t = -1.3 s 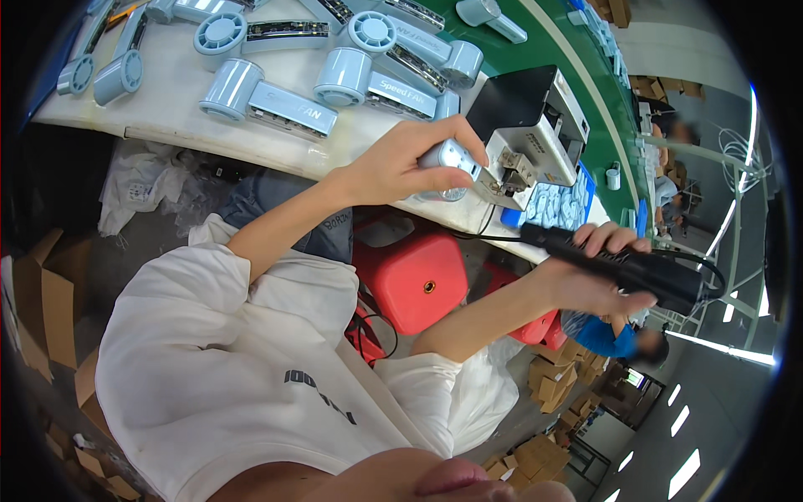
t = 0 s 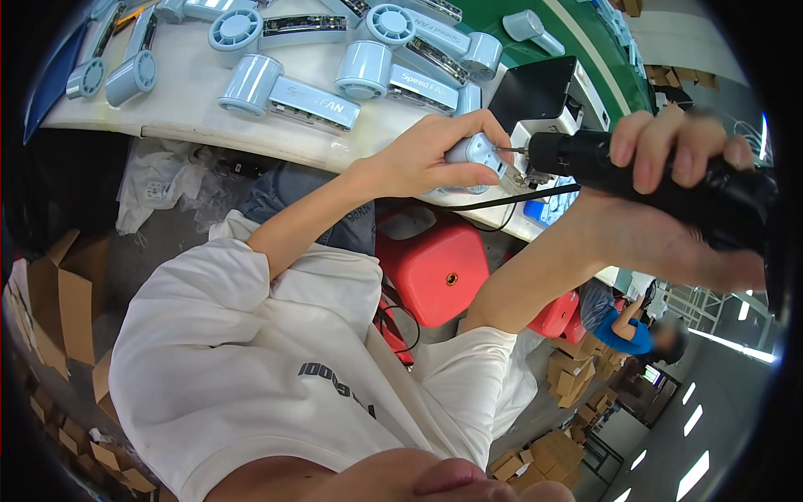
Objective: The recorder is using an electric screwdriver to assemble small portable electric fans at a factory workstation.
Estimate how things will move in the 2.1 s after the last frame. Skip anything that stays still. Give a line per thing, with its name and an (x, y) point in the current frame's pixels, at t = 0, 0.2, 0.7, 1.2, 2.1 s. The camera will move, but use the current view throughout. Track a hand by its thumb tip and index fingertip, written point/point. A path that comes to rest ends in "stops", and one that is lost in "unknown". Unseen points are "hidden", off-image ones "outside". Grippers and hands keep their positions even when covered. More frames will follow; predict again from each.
black electric screwdriver: (652, 176) (651, 174) (648, 171) (656, 224) (655, 255)
right hand: (745, 332)/(732, 162) (746, 323)/(728, 154) (749, 310)/(722, 151) (698, 281)/(670, 194) (699, 342)/(698, 236)

